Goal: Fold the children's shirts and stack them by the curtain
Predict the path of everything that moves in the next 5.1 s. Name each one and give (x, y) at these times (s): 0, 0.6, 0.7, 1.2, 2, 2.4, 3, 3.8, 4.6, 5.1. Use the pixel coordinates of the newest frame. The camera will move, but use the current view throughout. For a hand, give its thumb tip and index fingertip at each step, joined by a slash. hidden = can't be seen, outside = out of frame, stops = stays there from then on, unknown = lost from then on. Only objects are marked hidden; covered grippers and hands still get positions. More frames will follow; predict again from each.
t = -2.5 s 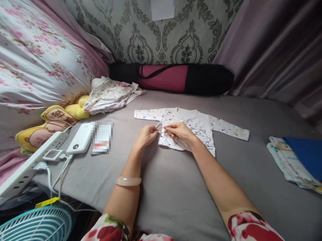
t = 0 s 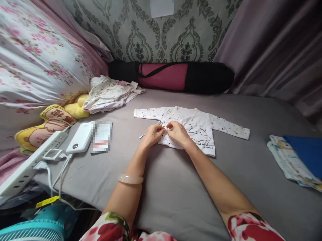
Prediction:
left hand: (164, 130)/(165, 132) (165, 130)/(166, 130) (165, 130)/(166, 130) (165, 131)/(165, 134) (159, 129)/(163, 130) (153, 126)/(153, 124) (162, 132)/(160, 136) (189, 148)/(183, 142) (182, 149)/(180, 151) (160, 133)/(160, 133)
right hand: (168, 130)/(166, 128) (168, 130)/(166, 131) (168, 130)/(167, 132) (169, 132)/(167, 133) (171, 136)/(169, 136) (175, 129)/(173, 131) (181, 133)/(181, 132) (189, 131)/(186, 133) (192, 140)/(191, 144) unknown

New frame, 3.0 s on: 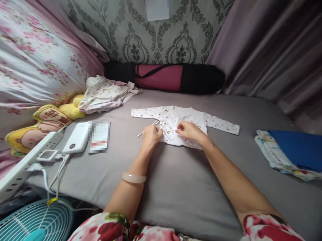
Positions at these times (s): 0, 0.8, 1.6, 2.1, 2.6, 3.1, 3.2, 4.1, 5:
left hand: (160, 130)/(158, 134) (186, 144)/(179, 139) (179, 145)/(177, 147) (158, 131)/(158, 132) (177, 133)/(177, 126) (178, 137)/(174, 126) (177, 137)/(173, 127) (168, 142)/(166, 135) (161, 138)/(161, 138)
right hand: (178, 131)/(178, 130) (185, 128)/(182, 130) (188, 137)/(187, 140) unknown

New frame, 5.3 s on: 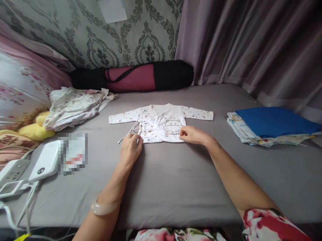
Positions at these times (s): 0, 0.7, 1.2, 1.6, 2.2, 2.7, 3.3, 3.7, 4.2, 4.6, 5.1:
left hand: (141, 139)/(142, 139) (140, 131)/(142, 128) (139, 133)/(142, 130) (140, 132)/(143, 129) (137, 132)/(141, 130) (137, 132)/(139, 132) (136, 129)/(137, 129) (136, 131)/(137, 133) (137, 129)/(140, 127) (137, 127)/(139, 127) (142, 128)/(143, 128)
right hand: (183, 137)/(183, 138) (145, 124)/(147, 128) (146, 122)/(146, 127) (150, 111)/(151, 113) (145, 128)/(149, 131) (151, 127)/(150, 128) (144, 126)/(146, 129) (144, 125)/(142, 120) (142, 126)/(144, 130) (140, 124)/(142, 126) (140, 125)/(141, 126)

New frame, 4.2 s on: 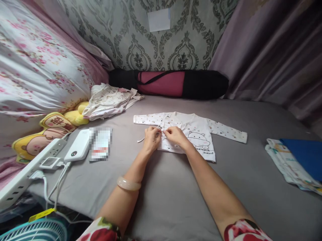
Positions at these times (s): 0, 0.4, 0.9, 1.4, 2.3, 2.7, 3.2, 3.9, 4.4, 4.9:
left hand: (159, 134)/(162, 133) (160, 133)/(161, 133) (165, 135)/(165, 135) (164, 136)/(164, 139) (165, 137)/(166, 140) (164, 137)/(166, 140) (159, 136)/(162, 136) (159, 137)/(158, 137) (168, 142)/(168, 135) (175, 136)/(172, 138)
right hand: (164, 132)/(165, 136) (164, 131)/(164, 133) (164, 132)/(164, 133) (168, 135)/(164, 132) (168, 136)/(166, 137) (167, 138)/(167, 139) (169, 139)/(168, 140) (176, 137)/(173, 136) (188, 131)/(189, 125) (194, 137)/(198, 129)

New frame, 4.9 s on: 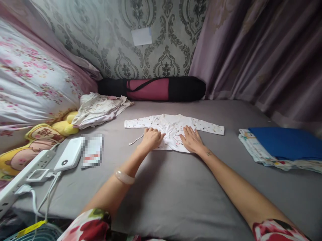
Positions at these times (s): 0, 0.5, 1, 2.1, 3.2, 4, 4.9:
left hand: (164, 136)/(162, 137) (168, 129)/(167, 129) (167, 127)/(167, 125) (163, 126)/(159, 121) (173, 121)/(172, 123) (179, 121)/(182, 119) (197, 129)/(194, 121)
right hand: (181, 135)/(184, 128) (181, 135)/(184, 128) (181, 135)/(184, 128) (209, 122)/(207, 122) (215, 117)/(213, 117) (220, 121)/(218, 119) (204, 107)/(204, 107)

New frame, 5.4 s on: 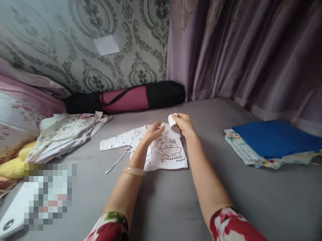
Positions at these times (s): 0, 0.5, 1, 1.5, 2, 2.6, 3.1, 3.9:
left hand: (164, 126)/(163, 124) (157, 131)/(156, 125) (151, 133)/(153, 127) (151, 134)/(152, 128) (150, 133)/(152, 127) (150, 131)/(153, 128) (155, 137)/(157, 129) (156, 135)/(154, 130)
right hand: (173, 116)/(170, 117) (173, 117)/(171, 118) (177, 122)/(173, 121) (162, 132)/(169, 125) (164, 131)/(171, 125) (163, 131)/(167, 124) (158, 137)/(158, 129) (167, 132)/(172, 125)

